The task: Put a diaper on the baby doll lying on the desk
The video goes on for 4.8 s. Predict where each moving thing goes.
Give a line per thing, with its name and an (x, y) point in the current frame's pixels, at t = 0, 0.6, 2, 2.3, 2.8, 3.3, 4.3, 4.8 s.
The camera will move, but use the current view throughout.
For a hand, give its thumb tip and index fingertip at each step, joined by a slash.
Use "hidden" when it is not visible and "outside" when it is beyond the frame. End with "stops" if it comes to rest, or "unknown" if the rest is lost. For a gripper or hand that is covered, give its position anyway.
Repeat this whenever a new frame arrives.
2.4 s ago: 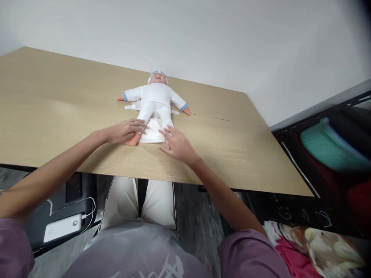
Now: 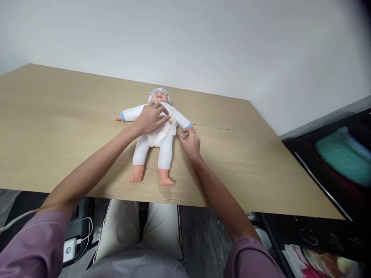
left hand: (169, 118)/(166, 117) (172, 133)/(171, 120) (134, 131)/(130, 127) (131, 129)/(127, 133) (152, 108)/(149, 121) (149, 117)/(144, 120) (152, 143)/(145, 144) (152, 142)/(146, 143)
right hand: (178, 133)/(181, 133) (183, 126)/(187, 136) (166, 126)/(163, 122) (146, 122)/(145, 116) (146, 119)/(146, 110) (154, 119)/(150, 110) (156, 146)/(157, 145) (157, 147)/(158, 144)

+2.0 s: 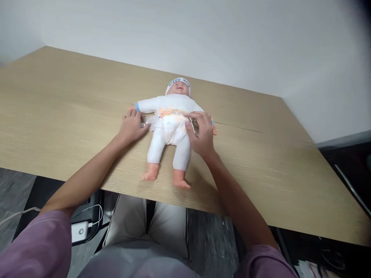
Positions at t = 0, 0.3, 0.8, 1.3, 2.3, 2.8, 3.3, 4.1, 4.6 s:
left hand: (148, 123)/(143, 119) (145, 121)/(140, 125) (172, 100)/(166, 114) (166, 109)/(160, 112) (168, 139)/(159, 140) (168, 138)/(161, 139) (167, 138)/(156, 127) (169, 133)/(166, 132) (171, 133)/(167, 134)
right hand: (187, 121)/(183, 117) (163, 116)/(162, 109) (162, 112)/(163, 101) (171, 112)/(167, 102) (171, 142)/(172, 142) (172, 143)/(174, 141) unknown

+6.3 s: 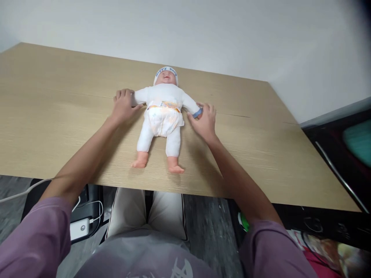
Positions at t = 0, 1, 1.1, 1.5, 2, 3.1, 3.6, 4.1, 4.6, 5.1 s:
baby doll in white outfit: (163, 106) (165, 263) (160, 246) (159, 237) (159, 237) (158, 229) (145, 266) (144, 255) (145, 248) (146, 247)
white diaper with orange waistband: (163, 120) outside (176, 262) (173, 252) (175, 255) (192, 277) (183, 250) (174, 224) stops
left hand: (142, 107)/(136, 96) (124, 271)/(121, 254) (126, 265)/(121, 246) (143, 263)/(136, 236) (169, 258)/(167, 255) (195, 263)/(195, 242) outside/(177, 269) outside/(181, 275) outside/(178, 271) outside/(177, 268)
right hand: (187, 113)/(194, 105) (183, 219)/(171, 206) (174, 211)/(165, 198) (180, 229)/(176, 220) (181, 213)/(178, 208) (186, 256)/(186, 250) unknown

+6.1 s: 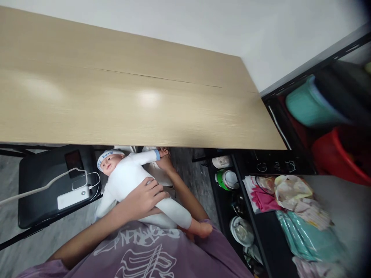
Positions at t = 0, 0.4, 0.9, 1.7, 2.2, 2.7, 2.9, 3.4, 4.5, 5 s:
baby doll in white outfit: (138, 188) (138, 187) (138, 197) (152, 182) (153, 139) (147, 105) (147, 93) (148, 76) (147, 68) (147, 68)
left hand: (163, 211)/(166, 196) (165, 213)/(167, 198) (120, 199)/(117, 193) (117, 180)/(107, 162) (125, 128)/(119, 118) (126, 97)/(115, 92) (126, 87)/(116, 82) (130, 70)/(119, 65) (145, 167)/(147, 164) unknown
right hand: (154, 155)/(152, 147) (159, 167)/(159, 163) (137, 172)/(137, 167) (176, 158)/(175, 147) (177, 128)/(181, 123) (168, 100)/(173, 98) (167, 90)/(172, 89) (167, 75)/(173, 72) (181, 148)/(183, 140) (166, 164)/(168, 164)

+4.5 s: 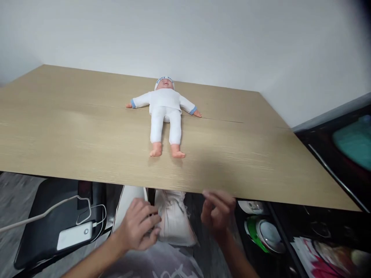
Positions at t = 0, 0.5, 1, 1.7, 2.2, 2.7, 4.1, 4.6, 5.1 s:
baby doll in white outfit: (165, 106) (165, 106) (165, 106) (165, 106) (165, 106) (165, 106) (161, 100) (165, 99) (163, 105)
white diaper with orange waistband: (173, 219) (173, 209) (188, 273) (166, 207) (163, 200) (161, 183) hidden (163, 136) (163, 136)
right hand: (202, 196)/(206, 189) (182, 208)/(184, 206) (199, 274)/(196, 236) (179, 210)/(188, 192) (151, 179)/(154, 161) (151, 179)/(154, 161) unknown

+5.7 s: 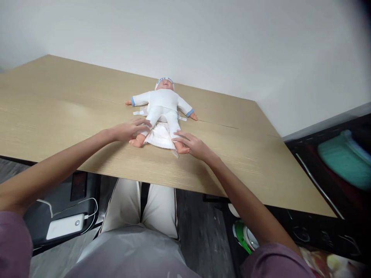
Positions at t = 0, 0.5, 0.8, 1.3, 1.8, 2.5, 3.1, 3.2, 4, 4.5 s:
baby doll in white outfit: (163, 107) (159, 119) stops
white diaper with orange waistband: (161, 134) (162, 135) (163, 129) (165, 110) (160, 125) (160, 128) (160, 127) (161, 127) (158, 125) (156, 125)
left hand: (135, 136)/(150, 134) (152, 148)/(151, 137) (153, 129)/(151, 127) (159, 92)/(155, 100) (152, 111)/(147, 115) (179, 131)/(177, 121) (177, 136)/(179, 120) (177, 136)/(178, 120) (173, 133)/(178, 111) (141, 116)/(138, 114)
right hand: (184, 144)/(173, 141) (171, 151)/(172, 140) (179, 136)/(174, 135) (175, 96)/(174, 104) unknown

